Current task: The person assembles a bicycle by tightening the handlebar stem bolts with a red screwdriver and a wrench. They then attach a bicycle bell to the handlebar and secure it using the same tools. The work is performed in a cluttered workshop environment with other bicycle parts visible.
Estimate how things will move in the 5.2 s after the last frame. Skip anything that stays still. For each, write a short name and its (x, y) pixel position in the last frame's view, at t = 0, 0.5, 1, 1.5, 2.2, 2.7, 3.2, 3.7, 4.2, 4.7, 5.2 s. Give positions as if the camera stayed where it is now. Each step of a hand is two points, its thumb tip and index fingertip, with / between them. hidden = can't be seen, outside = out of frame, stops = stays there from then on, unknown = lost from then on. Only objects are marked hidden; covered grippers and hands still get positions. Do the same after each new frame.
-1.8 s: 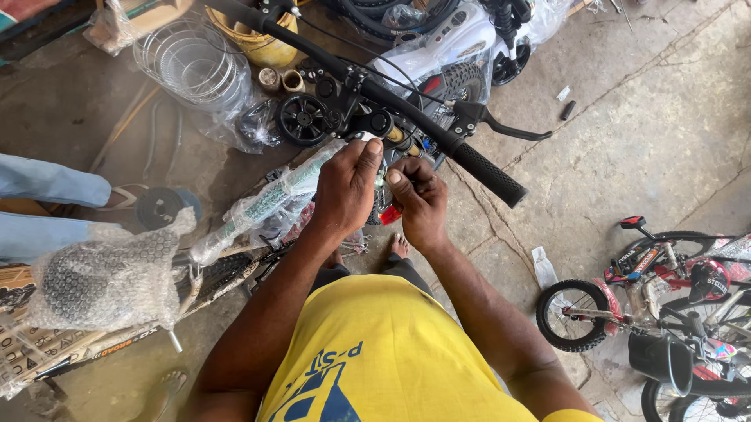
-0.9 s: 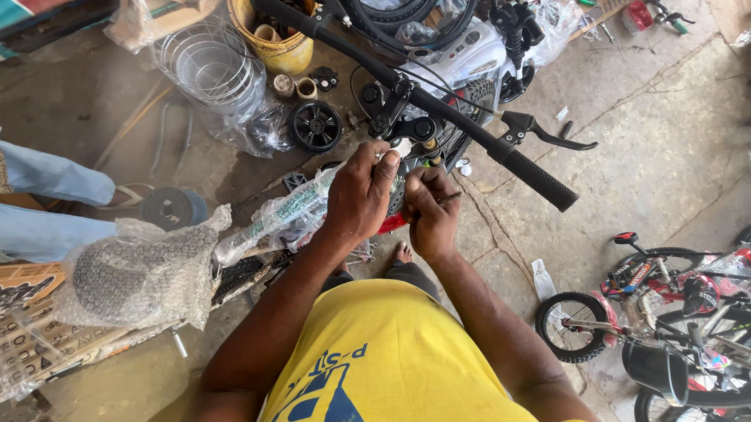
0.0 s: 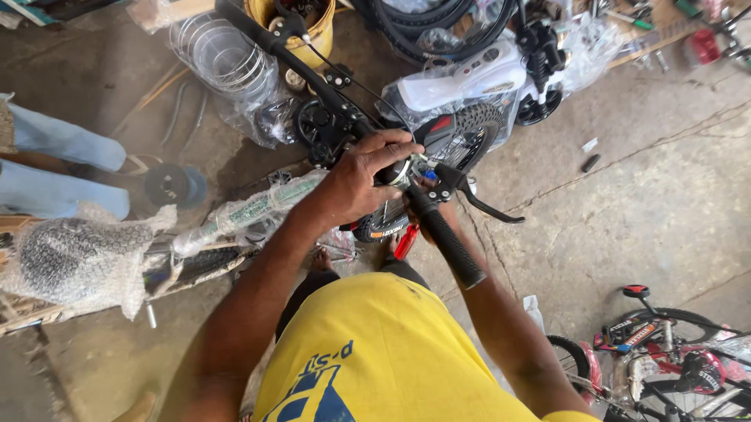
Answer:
red screwdriver: (406, 240) (395, 247) (386, 247) (389, 236) (401, 241) (401, 236) (398, 226) (446, 245) (480, 259) (514, 248) hidden
black and chrome bicycle bell: (393, 171) (404, 175) (402, 180) (397, 178) (381, 173) (388, 186) (393, 192) (387, 172) stops
left hand: (398, 197)/(418, 150) (395, 190)/(424, 159) (393, 173)/(414, 159) (382, 166)/(394, 144) (362, 163)/(380, 165) (384, 179)/(384, 171) (381, 171)/(386, 173) (410, 168)/(385, 159) (408, 165)/(385, 159) (403, 165)/(382, 160) (405, 168)/(379, 163)
right hand: (416, 185)/(409, 189) (398, 208)/(395, 217) (399, 187)/(392, 203) (414, 175)/(404, 165) (406, 175)/(393, 174) (414, 172)/(399, 173) (409, 161)/(405, 168) (417, 177)/(411, 180) (469, 220)/(464, 212) (512, 217)/(512, 207) (437, 145)/(429, 143)

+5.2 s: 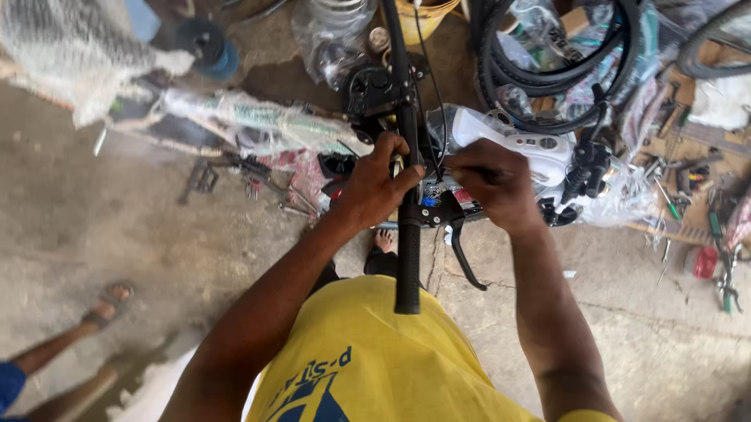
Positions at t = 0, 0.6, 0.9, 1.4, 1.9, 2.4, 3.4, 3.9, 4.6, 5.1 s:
black and chrome bicycle bell: (397, 164) (399, 158) (399, 163) (398, 171) (398, 179) (401, 179) (405, 173) stops
left hand: (419, 171)/(400, 152) (411, 165)/(402, 137) (407, 153)/(402, 137) (407, 144)/(399, 156) (390, 147)/(406, 156) (395, 145)/(396, 166) stops
right hand: (460, 172)/(455, 166) (436, 175)/(430, 166) (427, 181)/(424, 173) (423, 176)/(420, 168) stops

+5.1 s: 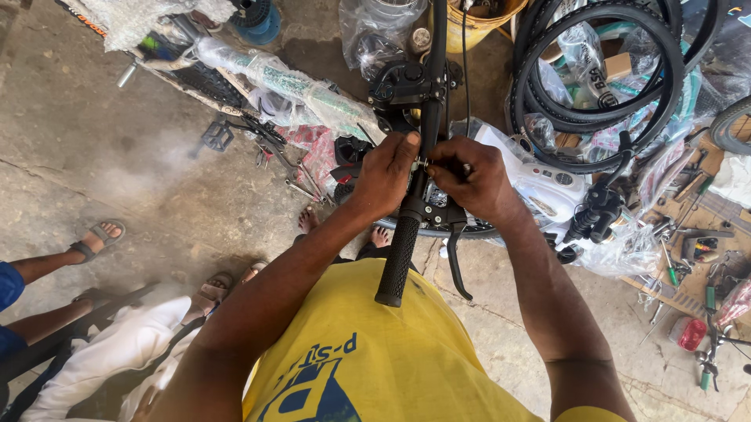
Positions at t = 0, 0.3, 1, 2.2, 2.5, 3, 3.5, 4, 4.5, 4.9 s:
red screwdriver: hidden hidden hidden hidden (442, 319) (501, 224) (511, 206) (506, 200) (496, 202) (506, 193)
bicycle with black handlebar: (434, 88) (432, 87) (434, 88) (435, 86) (429, 89) (437, 86) (449, 98) stops
left hand: (413, 138)/(408, 160) (411, 139)/(408, 159) (413, 141)/(406, 163) (429, 182)/(412, 137) (432, 183)/(416, 142) (432, 181)/(417, 136) (433, 183)/(414, 143) (433, 183)/(413, 144) (432, 183)/(409, 142) (432, 184)/(406, 142)
right hand: (429, 172)/(432, 160) (429, 170)/(433, 164) (433, 173)/(437, 163) (466, 154)/(465, 157) (470, 260)/(458, 261) (492, 271)/(505, 236) (529, 232)/(544, 211) (529, 218)/(532, 213) (536, 227)/(520, 213) (539, 210)/(547, 194)

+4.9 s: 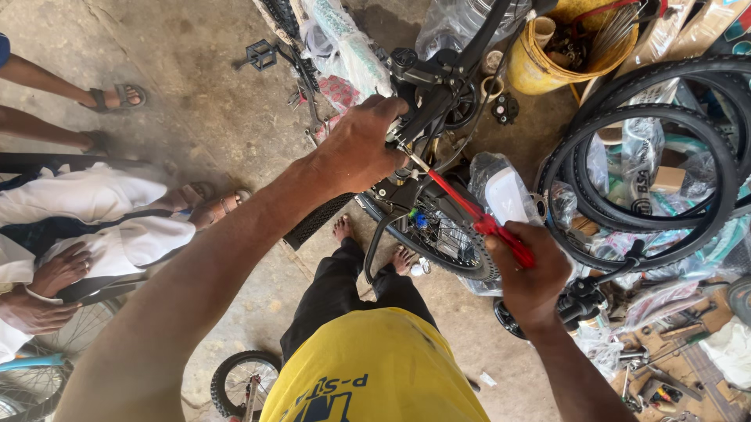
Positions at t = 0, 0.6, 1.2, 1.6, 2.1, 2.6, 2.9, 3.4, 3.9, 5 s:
red screwdriver: (469, 209) (468, 211) (458, 221) (462, 224) (453, 241) (453, 234) (449, 233) (447, 235) (433, 242) (411, 251)
black and chrome bicycle bell: (394, 132) (394, 132) (394, 131) (394, 134) (384, 121) (385, 119) (384, 119) (379, 119) hidden hidden
left hand: (403, 162)/(398, 109) (401, 160)/(400, 108) (398, 162)/(395, 111) (396, 161)/(397, 112) (408, 129)/(406, 132) (404, 131)/(402, 132) (405, 129)/(402, 132) (406, 131)/(392, 130) (414, 141)/(392, 142) (403, 152)/(401, 112)
right hand: (492, 241)/(509, 228) (488, 238)/(500, 231) (491, 246)/(472, 236) (502, 242)/(474, 238) (463, 277)/(476, 254) (455, 264)/(469, 243) (450, 260)/(466, 245) (446, 271)/(468, 250) (448, 268)/(444, 262) (424, 275)/(425, 269)

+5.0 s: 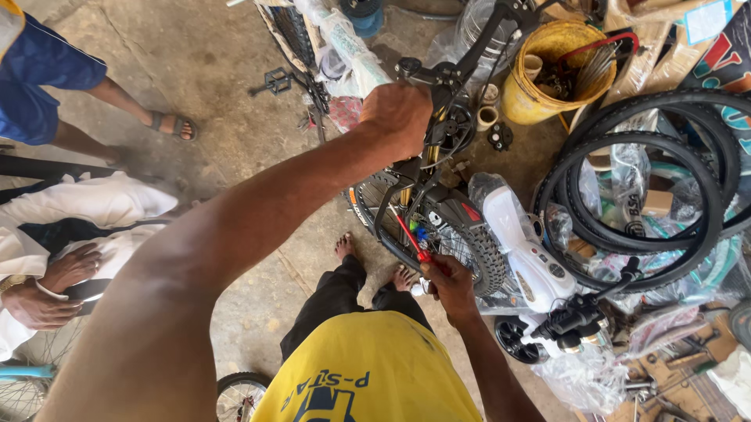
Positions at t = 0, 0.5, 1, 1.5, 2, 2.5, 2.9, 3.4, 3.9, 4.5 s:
red screwdriver: (414, 243) (438, 238) (403, 242) (467, 269) (451, 244) (390, 186) (377, 199) (386, 211) (387, 207) (390, 204)
bicycle with black handlebar: (452, 77) (449, 76) (428, 61) (428, 61) (423, 46) (427, 47) (416, 36) outside (407, 1) outside
left hand: (409, 136)/(408, 102) (378, 153)/(370, 151) (367, 151)/(362, 136) (355, 131)/(392, 87) (394, 111)/(412, 110) (412, 126)/(415, 120) (372, 118)/(411, 97) (353, 129)/(405, 99) (361, 122)/(410, 104) (396, 62)/(424, 73)
right hand: (426, 265)/(427, 261) (446, 261)/(446, 260) (399, 264)/(401, 262) (413, 275)/(441, 262) (357, 228)/(408, 228) (313, 149)/(359, 173) (312, 154)/(357, 183) (317, 163)/(364, 193) stops

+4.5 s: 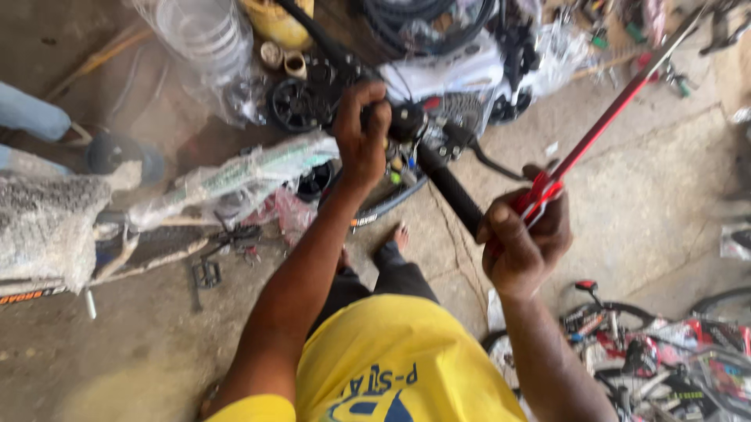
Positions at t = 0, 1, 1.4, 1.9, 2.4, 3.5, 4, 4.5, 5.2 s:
red screwdriver: (593, 135) (372, 196) (352, 199) (334, 190) (334, 209) (462, 251) (462, 263) (442, 256) (429, 202)
bicycle with black handlebar: (349, 70) (353, 67) (343, 62) (332, 66) (325, 63) (367, 81) (384, 83) (371, 77) (372, 87)
left hand: (381, 105)/(381, 83) (366, 166)/(387, 169) (365, 184)/(372, 191) (347, 196)/(344, 202) (341, 221)/(337, 229) (390, 158)/(373, 133) (438, 109)/(435, 109) (437, 106)/(432, 105) (375, 140)/(416, 121)
right hand: (506, 207)/(529, 168) (401, 254)/(404, 206) (410, 202)/(424, 168) (403, 161)/(447, 188) (406, 146)/(442, 182) (469, 262)/(456, 261) (469, 276)/(465, 285) (451, 273)/(449, 284) (426, 214)/(438, 194)

